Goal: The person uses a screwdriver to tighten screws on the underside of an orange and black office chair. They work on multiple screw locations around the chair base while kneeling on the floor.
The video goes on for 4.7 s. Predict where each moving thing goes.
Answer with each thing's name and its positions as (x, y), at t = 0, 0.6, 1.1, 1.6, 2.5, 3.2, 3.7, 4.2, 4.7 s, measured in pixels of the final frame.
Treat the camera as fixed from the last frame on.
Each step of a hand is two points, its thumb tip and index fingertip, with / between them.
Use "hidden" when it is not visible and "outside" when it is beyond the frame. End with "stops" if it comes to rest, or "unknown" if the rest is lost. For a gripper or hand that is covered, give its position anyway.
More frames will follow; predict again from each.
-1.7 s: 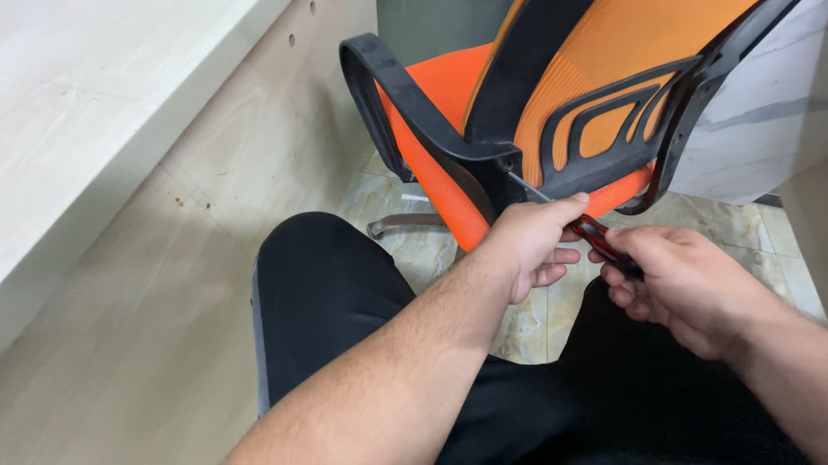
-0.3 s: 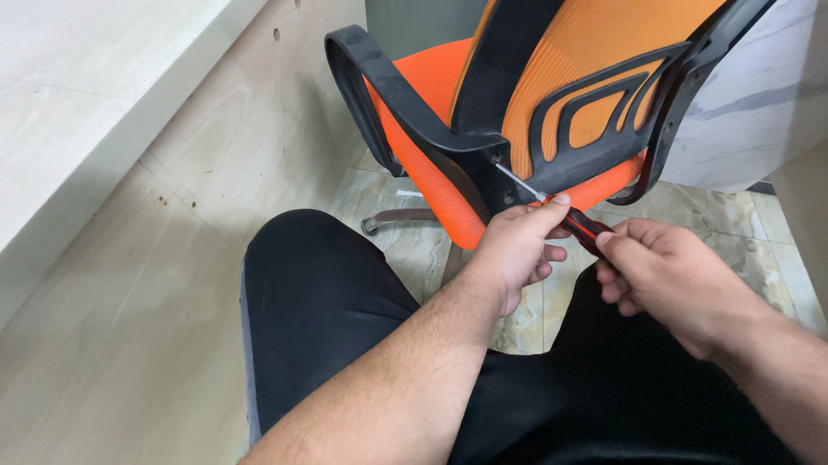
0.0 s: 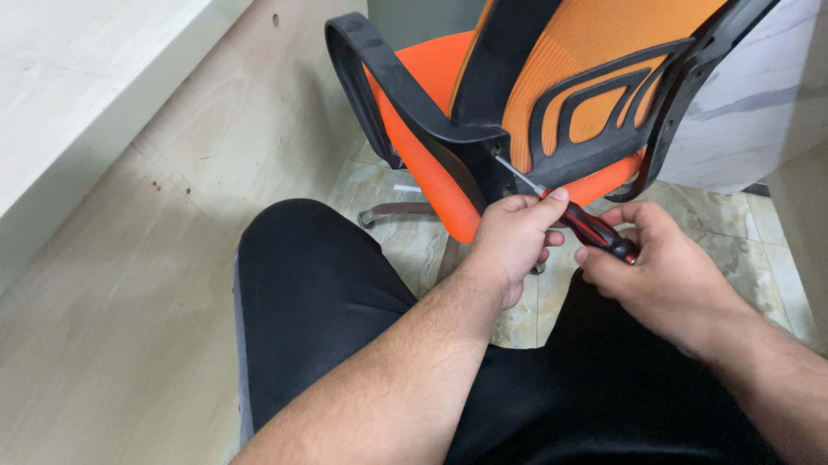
right hand: (585, 253)/(605, 233) (603, 260)/(621, 248) (590, 265)/(604, 264) (589, 266)/(607, 258) (590, 274)/(603, 270) (600, 227)/(577, 259) (601, 233)/(587, 250) (591, 240)/(588, 256) (591, 241)/(587, 264)

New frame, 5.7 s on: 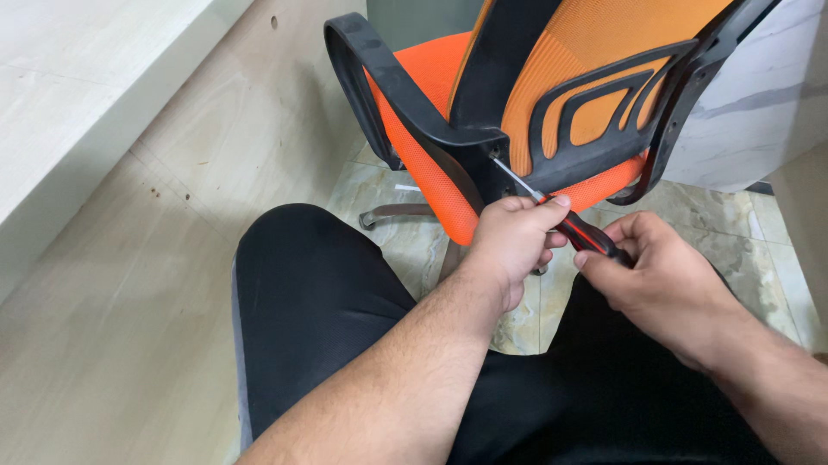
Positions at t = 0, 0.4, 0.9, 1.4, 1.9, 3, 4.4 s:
right hand: (586, 256)/(598, 253) (593, 238)/(577, 260) (589, 242)/(590, 261) (585, 268)/(609, 256) (589, 268)/(613, 267) (600, 215)/(580, 246) (594, 234)/(571, 261)

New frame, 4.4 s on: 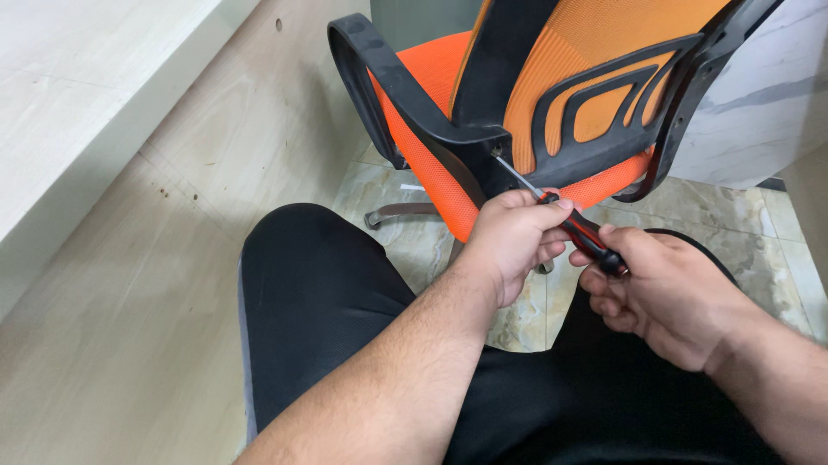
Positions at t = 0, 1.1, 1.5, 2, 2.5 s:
right hand: (598, 233)/(574, 259) (606, 235)/(598, 253) (598, 218)/(578, 253) (594, 233)/(583, 256) (594, 239)/(596, 253)

